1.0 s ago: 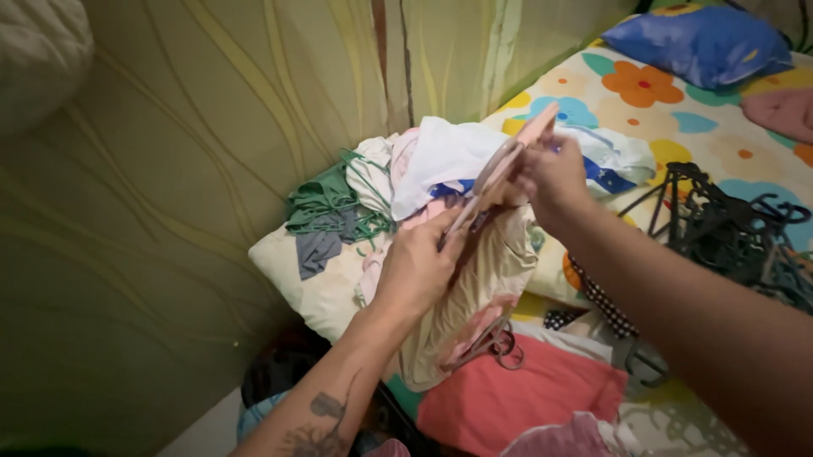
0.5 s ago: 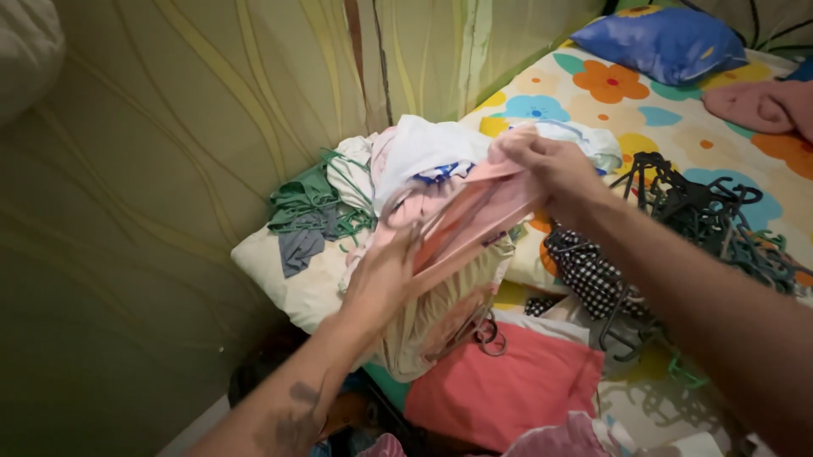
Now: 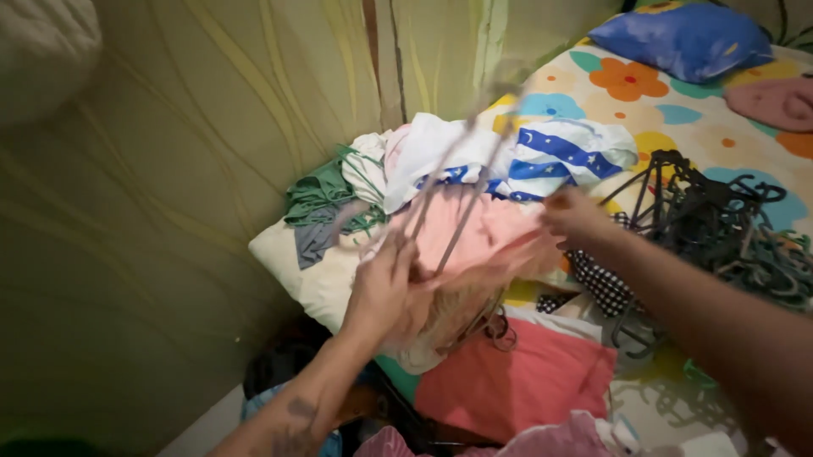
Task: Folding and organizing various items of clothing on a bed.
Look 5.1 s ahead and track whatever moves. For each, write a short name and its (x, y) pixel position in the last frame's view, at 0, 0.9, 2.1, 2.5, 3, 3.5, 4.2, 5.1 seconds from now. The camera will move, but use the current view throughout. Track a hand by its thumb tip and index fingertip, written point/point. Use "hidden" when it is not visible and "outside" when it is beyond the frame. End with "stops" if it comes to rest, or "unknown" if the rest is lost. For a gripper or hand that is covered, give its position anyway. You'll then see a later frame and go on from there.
peach-pink garment: (483, 241) (491, 248) (484, 256) (495, 247) (488, 304) (551, 322) (526, 319) (522, 277)
mauve plastic hanger: (451, 178) (644, 133) (697, 266) (659, 197) stops
left hand: (413, 251)/(414, 260) (517, 271)/(511, 266) (464, 214)/(457, 206) (504, 194)/(526, 204) (436, 343)/(429, 358) (531, 260)/(551, 269) (541, 246)/(541, 250) (534, 120)/(536, 115)
right hand: (543, 214)/(541, 205) (590, 204)/(600, 199) (693, 246)/(658, 250) (557, 226)/(540, 247) (520, 268)/(488, 268) (600, 307)/(563, 307) (581, 274)/(573, 282) (599, 286)/(593, 275)

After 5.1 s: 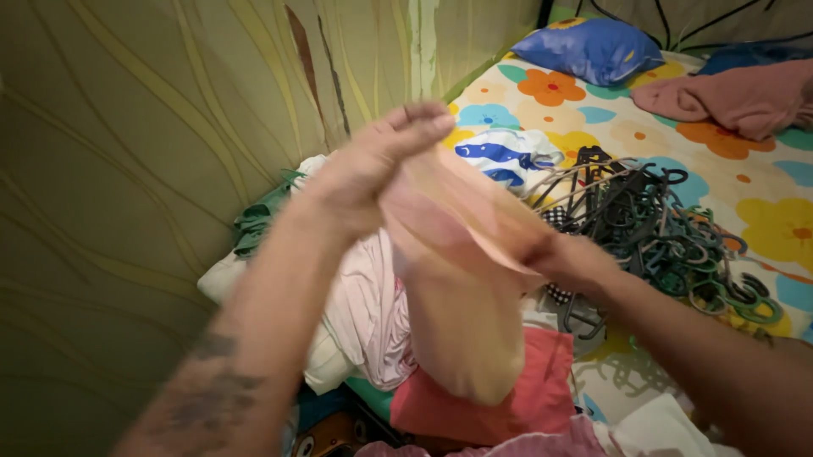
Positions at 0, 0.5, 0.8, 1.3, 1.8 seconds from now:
peach-pink garment: (464, 273) (433, 324) (444, 294) (457, 300) (518, 228)
left hand: (439, 126)/(444, 122) (416, 214)/(440, 223) (414, 183)/(427, 190) (258, 273)/(274, 256) (347, 140)/(350, 139)
right hand: (538, 273)/(533, 264) (528, 274)/(515, 222) (489, 294)/(483, 285) (629, 252)/(641, 254) unknown

